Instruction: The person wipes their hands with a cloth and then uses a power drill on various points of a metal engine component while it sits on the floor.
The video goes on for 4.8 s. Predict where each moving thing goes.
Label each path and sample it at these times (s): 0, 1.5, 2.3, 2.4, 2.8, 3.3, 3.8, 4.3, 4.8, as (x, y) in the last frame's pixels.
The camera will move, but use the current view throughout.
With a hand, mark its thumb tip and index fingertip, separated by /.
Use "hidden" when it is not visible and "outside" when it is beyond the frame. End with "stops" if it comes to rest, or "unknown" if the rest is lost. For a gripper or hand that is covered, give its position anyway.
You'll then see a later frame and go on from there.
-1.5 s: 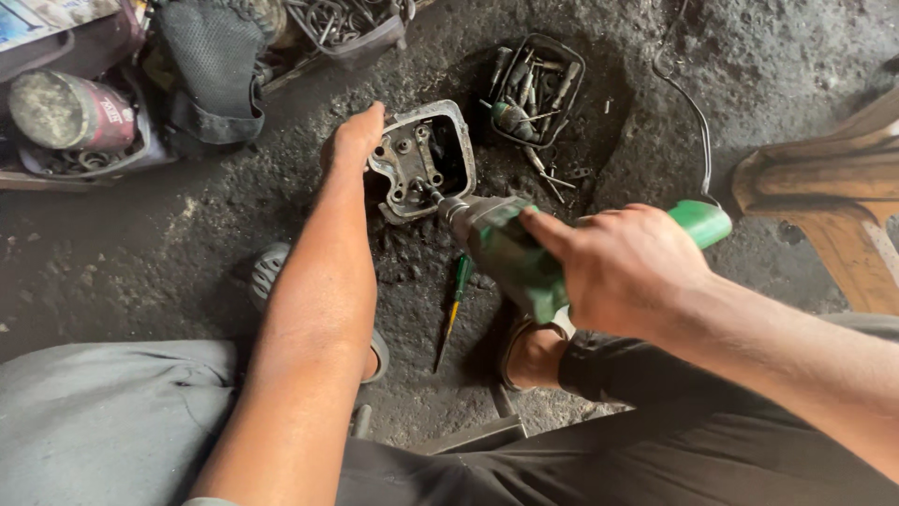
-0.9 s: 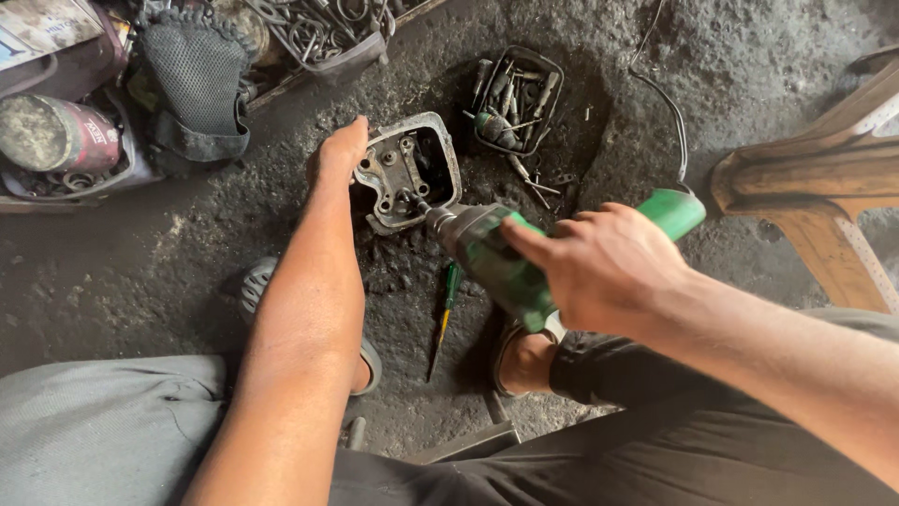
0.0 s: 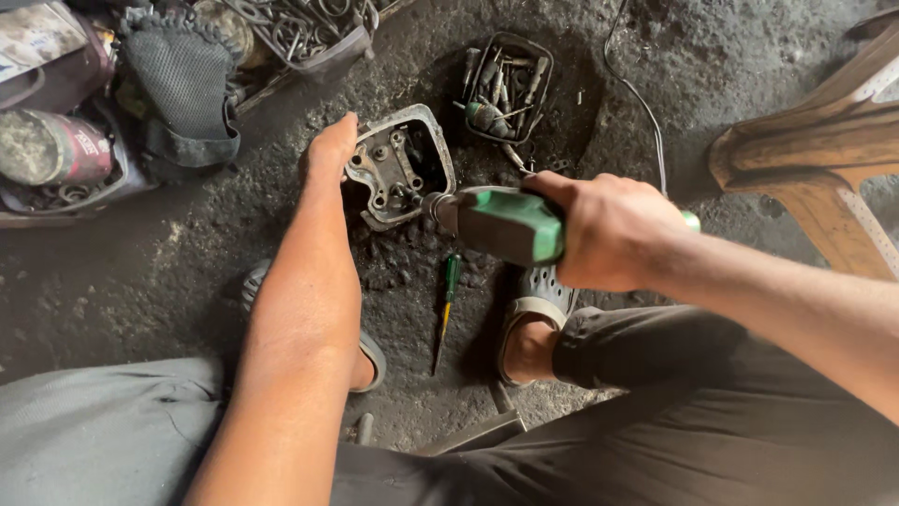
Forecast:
green corded power drill: (523, 228) (590, 330) (526, 292) (517, 275) (514, 271) (549, 327) (573, 317) (572, 322) (559, 325)
green wire brush attachment: (486, 118) (486, 118) (486, 118) (486, 118) (486, 118) (486, 118) (486, 118) (486, 118) (477, 204)
slim metal drill bit: (417, 204) hidden (406, 167) (384, 153) (377, 149) (477, 205) (477, 137) (477, 75) hidden
left hand: (355, 113)/(353, 142) (493, 215)/(477, 238) (449, 172)/(445, 190) (439, 162)/(435, 178) (431, 164)/(427, 175) (480, 203)/(489, 215) (484, 124)/(456, 102) (485, 94)/(457, 85) (453, 179)/(474, 189)
right hand: (578, 260)/(526, 180) (630, 405)/(544, 321) (577, 334)/(519, 267) (577, 321)/(522, 255) (561, 333)/(529, 247) (567, 413)/(532, 308) (581, 421)/(545, 326) (583, 413)/(548, 330) (585, 429)/(537, 344)

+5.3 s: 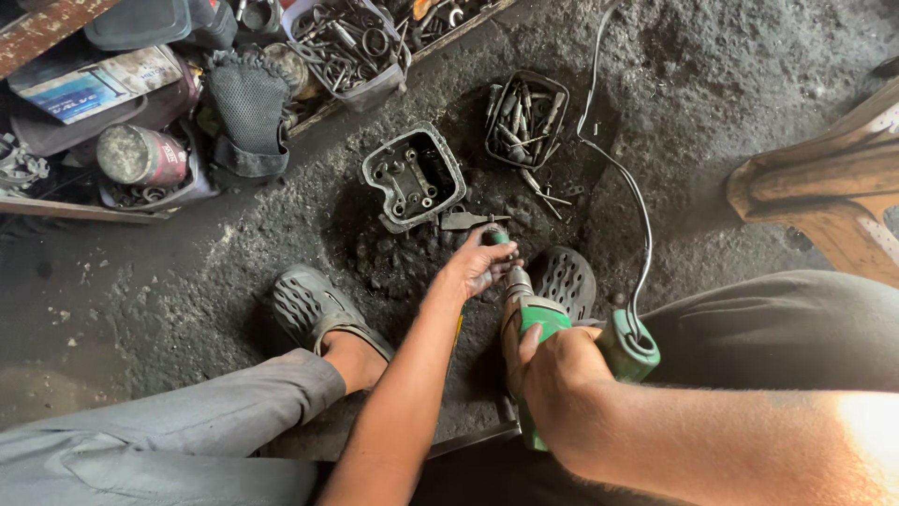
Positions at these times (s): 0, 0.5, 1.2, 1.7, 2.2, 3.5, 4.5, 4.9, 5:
green corded power drill: (545, 332) (542, 332) (542, 330) (539, 330) (551, 331) (546, 330) (558, 336) (566, 281) (566, 282)
metal engine cylinder head: (414, 177) (414, 177) (414, 177) (414, 177) (414, 177) (414, 177) (414, 177) (426, 141) (435, 166)
green wire brush attachment: (496, 239) (497, 254) (489, 248) (492, 248) (517, 257) (507, 241) (505, 273) (510, 261) (510, 262)
left hand: (511, 249)/(500, 230) (514, 259)/(495, 245) (505, 259)/(488, 237) (503, 258)/(493, 236) (517, 248)/(526, 263) (535, 256)/(529, 260) (450, 224)/(448, 235) (411, 174)/(414, 185) (397, 169)/(404, 184)
right hand: (579, 422)/(521, 347) (602, 439)/(513, 353) (588, 429)/(512, 352) (600, 434)/(514, 343) (589, 432)/(522, 349) (591, 431)/(529, 364) (624, 346)/(585, 319) (617, 281)/(571, 250) (613, 278)/(566, 249)

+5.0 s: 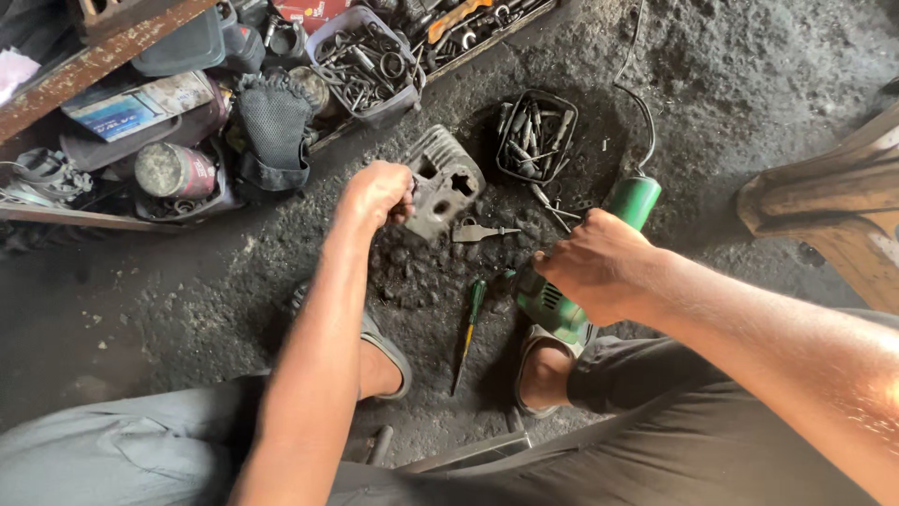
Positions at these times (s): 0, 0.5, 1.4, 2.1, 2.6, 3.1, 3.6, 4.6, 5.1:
green corded power drill: (562, 298) (546, 303) (502, 337) (493, 280) (500, 283) (467, 194) (440, 190) (430, 209) (431, 197)
metal engine cylinder head: (440, 183) (412, 225) (412, 225) (412, 225) (412, 225) (412, 225) (426, 240) (428, 243) (412, 236)
green wire brush attachment: (507, 277) (502, 265) hidden (422, 235) (414, 233) hidden hidden hidden hidden
left hand: (406, 184)/(412, 198) (357, 218)/(362, 224) (470, 231)/(475, 244) (472, 229)/(475, 238) (451, 219)/(476, 226) (396, 180)/(412, 176) (448, 232)/(444, 203) (459, 224)/(441, 207) (378, 203)/(385, 207)
right hand: (608, 296)/(564, 266) (592, 313)/(530, 259) (533, 382)/(484, 305) (524, 308)/(469, 287) (559, 290)/(484, 252) (532, 223)/(515, 210) (493, 213)/(490, 205) (493, 225)/(496, 212) (488, 220)/(482, 207)

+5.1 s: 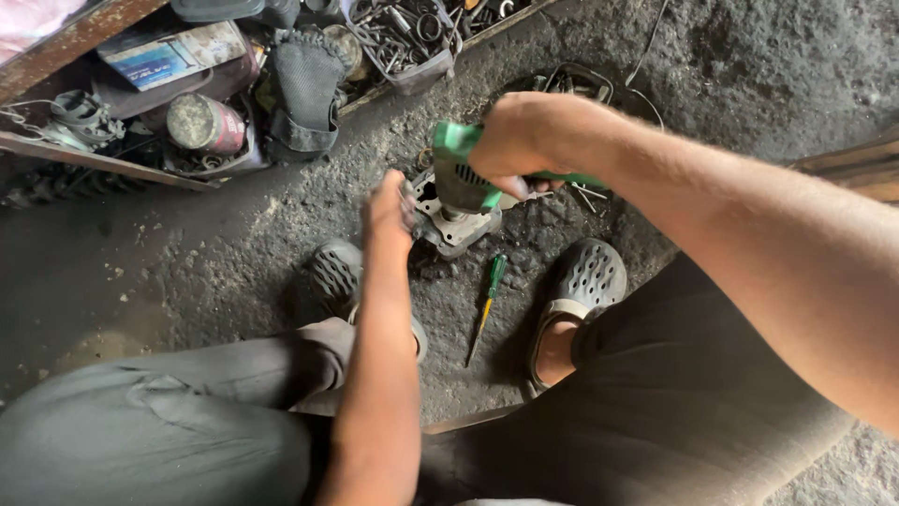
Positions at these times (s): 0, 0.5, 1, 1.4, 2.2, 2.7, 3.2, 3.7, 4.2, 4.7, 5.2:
green corded power drill: (466, 169) (521, 287) (528, 259) (524, 309) (526, 295) (524, 289) (520, 284) (496, 281) (508, 286) (509, 290) (499, 298)
green wire brush attachment: hidden (456, 207) (392, 150) (458, 210) (460, 195) (458, 193) (464, 184) (459, 180) (480, 176) (472, 168) (457, 190)
left hand: (403, 180)/(409, 184) (480, 208)/(488, 223) (447, 161)/(442, 170) (491, 222)/(487, 226) (492, 223)/(490, 226) (496, 219)/(500, 225) (495, 215)/(499, 222) (482, 214)/(488, 220) (496, 214)/(468, 211) (487, 213)/(469, 205) (480, 224)/(482, 228)
right hand: (523, 194)/(515, 183) (553, 374)/(503, 281) (573, 297)/(509, 268) (559, 379)/(540, 268) (576, 350)/(533, 257) (586, 345)/(536, 245) (575, 347)/(532, 246) (545, 345)/(519, 247) (552, 346)/(530, 252) (556, 353)/(527, 261) (551, 359)/(519, 263)

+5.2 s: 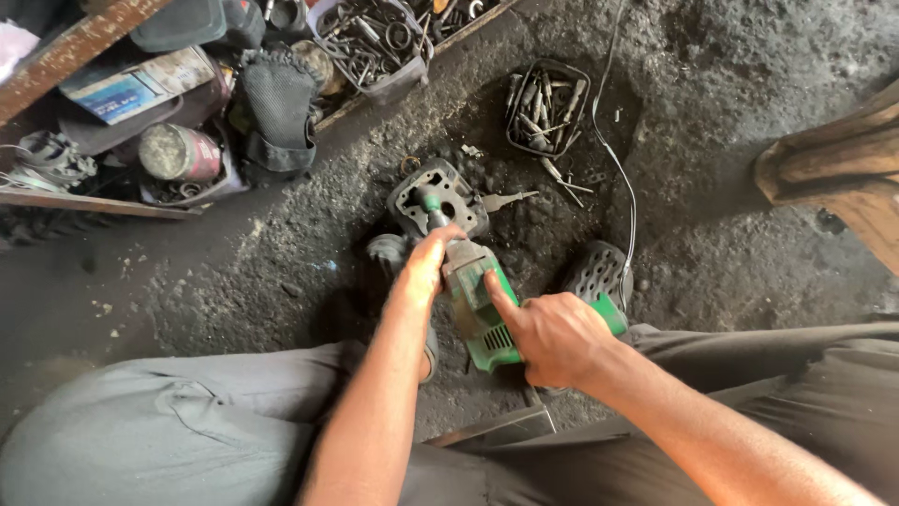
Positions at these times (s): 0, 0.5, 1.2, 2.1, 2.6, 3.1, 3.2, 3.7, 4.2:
green corded power drill: (485, 305) (485, 311) (485, 308) (483, 302) (468, 290) (489, 269) (490, 272) (492, 269) (485, 271)
green wire brush attachment: (430, 201) (425, 210) (426, 210) (432, 202) (405, 196) (419, 173) (420, 177) (433, 170) (425, 171)
left hand: (460, 231)/(462, 235) (457, 236)/(460, 240) (458, 235)/(460, 240) (462, 228)/(461, 233) (442, 221)/(447, 225) (458, 201)/(458, 203) (459, 204)/(461, 207) (467, 199)/(468, 203) (459, 201)/(461, 204)
right hand: (541, 364)/(498, 269) (541, 364)/(497, 271) (544, 365)/(499, 270) (541, 354)/(494, 263) (526, 338)/(476, 252) (549, 321)/(503, 229) (549, 323)/(503, 230) (548, 322)/(509, 231) (542, 324)/(501, 232)

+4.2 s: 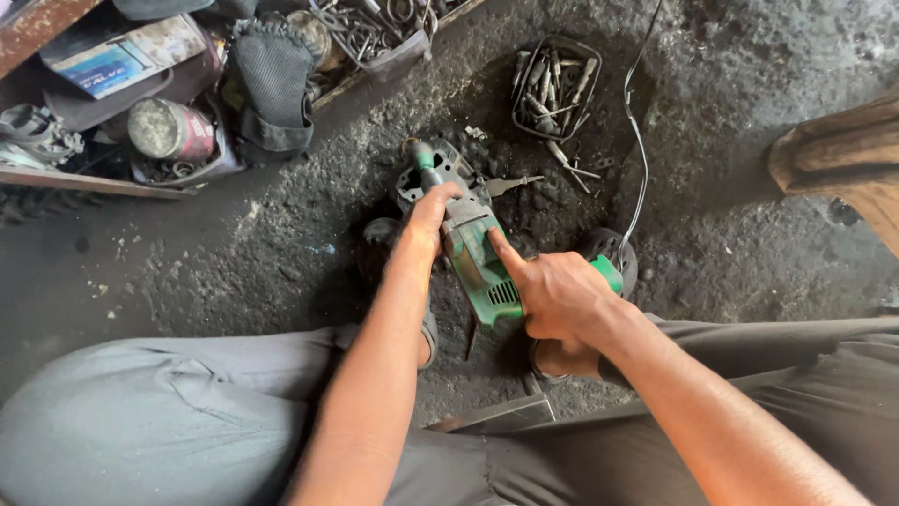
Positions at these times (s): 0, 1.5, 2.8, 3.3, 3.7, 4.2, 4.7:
green corded power drill: (483, 261) (477, 265) (489, 272) (498, 274) (524, 291) (532, 260) (527, 271)
green wire brush attachment: (423, 157) (404, 175) (446, 162) (452, 163) (447, 200) (451, 173) (454, 176)
left hand: (458, 189)/(460, 193) (442, 197)/(445, 205) (472, 193)/(472, 199) (481, 197)/(479, 202) (491, 219)/(489, 221) (495, 193)/(497, 202) (494, 198)/(500, 207)
right hand: (541, 318)/(501, 222) (543, 314)/(490, 221) (540, 334)/(504, 235) (551, 339)/(518, 236) (572, 350)/(541, 247) (569, 329)/(545, 232) (570, 329)/(544, 228)

